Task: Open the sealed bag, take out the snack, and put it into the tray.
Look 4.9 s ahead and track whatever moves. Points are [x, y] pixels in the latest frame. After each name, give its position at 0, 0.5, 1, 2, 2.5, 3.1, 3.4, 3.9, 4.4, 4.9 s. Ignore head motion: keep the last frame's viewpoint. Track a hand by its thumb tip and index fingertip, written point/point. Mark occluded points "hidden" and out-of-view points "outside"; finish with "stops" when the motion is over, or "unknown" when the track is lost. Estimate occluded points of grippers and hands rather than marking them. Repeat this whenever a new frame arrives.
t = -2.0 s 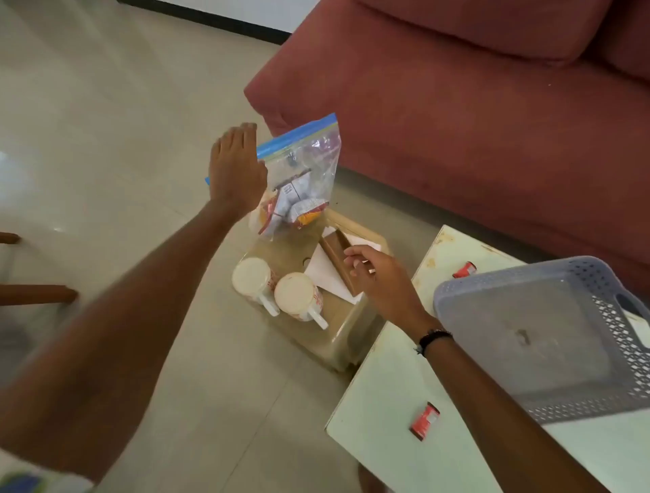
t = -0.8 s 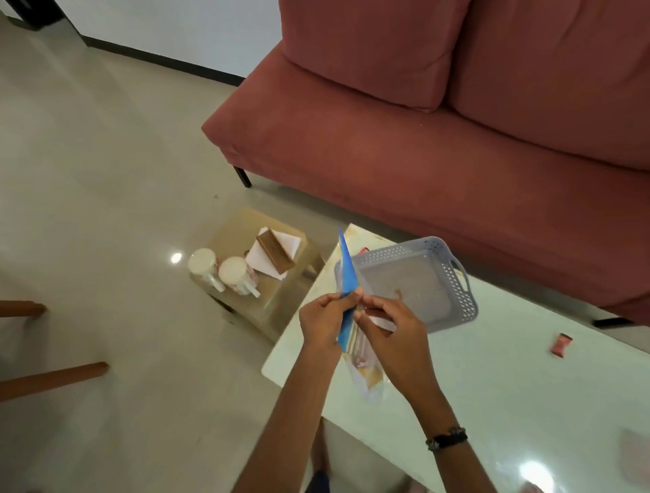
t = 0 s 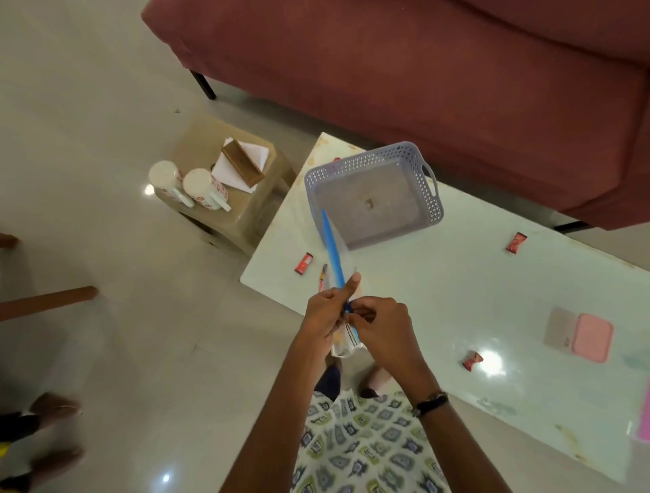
clear zip bag with blue seal: [340, 285] [332, 272] [323, 270] [343, 285] [345, 267] [346, 267] [341, 291] [343, 307] [342, 317] [335, 320]
red and yellow aloo bhujia packet: hidden hidden hidden hidden hidden hidden hidden [342, 341] [330, 346] [325, 355]
left hand: [361, 275]/[354, 298] [336, 265]/[337, 278] [329, 267]/[329, 278] [336, 291]/[340, 291] [344, 305]/[349, 322] [341, 300]/[334, 316] [345, 316]/[339, 333] [330, 310]/[320, 326] [316, 330]/[308, 345] [312, 341]/[303, 357]
right hand: [350, 312]/[343, 310] [324, 297]/[323, 301] [324, 307]/[316, 299] [339, 303]/[337, 314] [350, 303]/[361, 319] [361, 305]/[376, 323] [353, 290]/[357, 292] [372, 312]/[374, 316] [385, 278]/[381, 276] [353, 252]/[359, 263]

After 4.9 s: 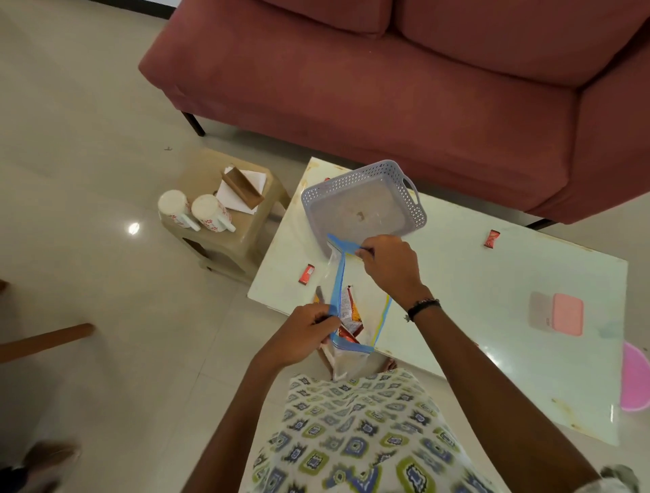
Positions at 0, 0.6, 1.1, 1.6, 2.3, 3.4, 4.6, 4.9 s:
clear zip bag with blue seal: [352, 303] [339, 298] [369, 285] [374, 295] [377, 295] [362, 184] [356, 196] [356, 196]
salted peanuts packet: hidden [350, 291] [367, 272] [350, 286] [342, 281] [426, 114] [391, 178] [391, 170]
red and yellow aloo bhujia packet: [347, 333] [339, 320] [367, 306] [353, 323] [369, 315] hidden [352, 211] [349, 207]
left hand: [336, 321]/[331, 334] [311, 310]/[301, 317] [334, 286]/[340, 254] [350, 291]/[345, 258] [353, 296]/[343, 256] [355, 184]/[329, 159] [349, 202]/[334, 177] [354, 203]/[336, 179]
right hand: [361, 246]/[366, 255] [364, 273]/[361, 268] [392, 266]/[389, 258] [369, 297]/[364, 301] [353, 272]/[356, 283] [452, 115]/[460, 125] [403, 177]/[406, 175] [408, 164]/[408, 162]

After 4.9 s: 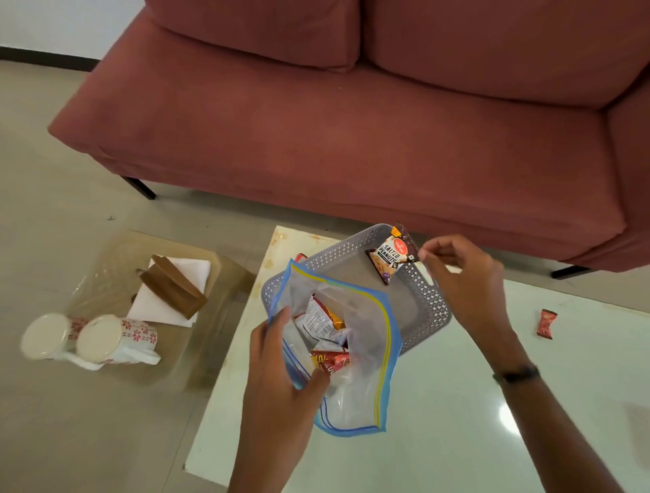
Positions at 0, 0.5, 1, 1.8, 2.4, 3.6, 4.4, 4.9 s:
clear zip bag with blue seal: [340, 346] [337, 371] [333, 391] [380, 399] [348, 331] [348, 339] [358, 372] [335, 373]
red and yellow aloo bhujia packet: [330, 360] [322, 368] [321, 355] [374, 344] [454, 248] [428, 291] stops
red and yellow aloo bhujia packet: [323, 320] [312, 333] [312, 330] [331, 335] [344, 339] [342, 336] [320, 334] [334, 340]
left hand: [338, 370]/[299, 306] [329, 391]/[296, 327] [324, 393]/[291, 340] [353, 366]/[348, 349] [331, 334]/[314, 310] [327, 348]/[323, 312] [328, 359]/[312, 320] [296, 355]/[290, 334]
right hand: [424, 253]/[425, 251] [331, 350]/[329, 344] [331, 350]/[331, 357] [412, 303]/[385, 311] [522, 212]/[519, 262] [459, 252]/[442, 259] [340, 336]/[340, 319] [382, 350]/[373, 353]

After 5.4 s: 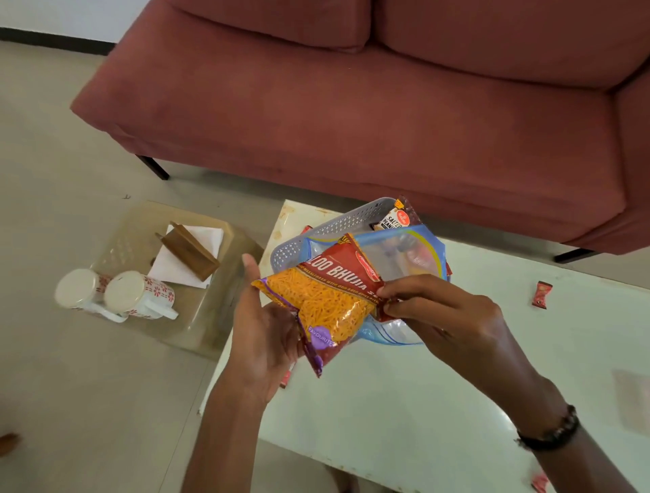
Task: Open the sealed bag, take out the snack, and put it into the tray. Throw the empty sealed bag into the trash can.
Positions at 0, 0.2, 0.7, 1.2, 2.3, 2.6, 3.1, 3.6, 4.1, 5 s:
clear zip bag with blue seal: [378, 280] [371, 270] [386, 293] [305, 296] [361, 283] [453, 321] [637, 490] outside outside outside
red and yellow aloo bhujia packet: [325, 298] [337, 286] [353, 290] [425, 213] [393, 258] stops
left hand: [266, 268]/[308, 267] [291, 274]/[346, 279] [371, 319]/[356, 292] [285, 302]/[287, 285] [342, 284]/[344, 267] [438, 319]/[353, 261] outside/[625, 489] outside/[649, 491] outside outside
right hand: [394, 308]/[387, 306] [401, 293]/[396, 292] [358, 280]/[361, 260] [423, 207]/[434, 205] [405, 355]/[425, 278] [545, 326]/[529, 316] outside outside outside outside

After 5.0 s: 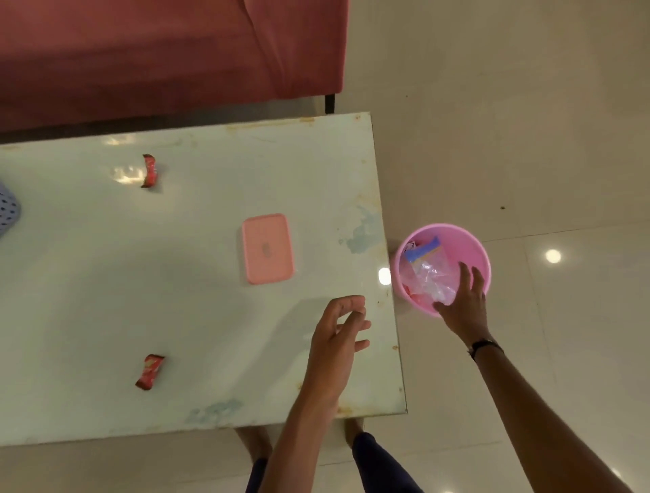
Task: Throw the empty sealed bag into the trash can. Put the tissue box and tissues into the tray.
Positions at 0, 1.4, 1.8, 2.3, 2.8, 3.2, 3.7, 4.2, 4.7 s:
left hand: [363, 308]/[369, 300] outside outside outside outside outside outside outside outside
right hand: [435, 305]/[462, 265] outside outside outside outside outside outside outside outside

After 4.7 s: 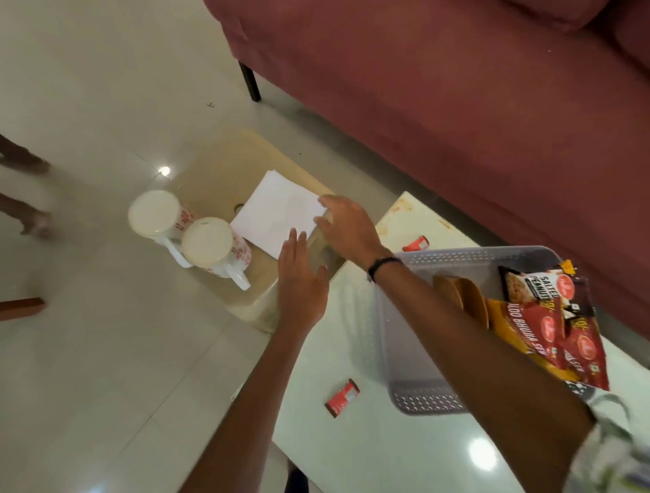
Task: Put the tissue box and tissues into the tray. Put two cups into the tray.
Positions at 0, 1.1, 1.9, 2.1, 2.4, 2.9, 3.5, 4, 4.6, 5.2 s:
stack of white tissues: [278, 213] [315, 219] [473, 365] [488, 346] [482, 311] [474, 304] [465, 306] [468, 317] stops
left hand: [318, 264]/[301, 231] [306, 274]/[282, 243] [474, 349]/[459, 344] [485, 345]/[462, 325] [485, 316]/[466, 290] [478, 313]/[465, 289] [475, 322]/[468, 311] [480, 320]/[461, 315] [306, 305]/[304, 303] [182, 254]/[172, 252]
right hand: [320, 214]/[321, 198] [332, 222]/[332, 212] [507, 365]/[514, 348] [523, 348]/[532, 334] [502, 325]/[508, 325] [490, 322]/[497, 322] [491, 319]/[487, 331] [500, 329]/[496, 328] [324, 308]/[316, 307] [221, 270]/[224, 268]

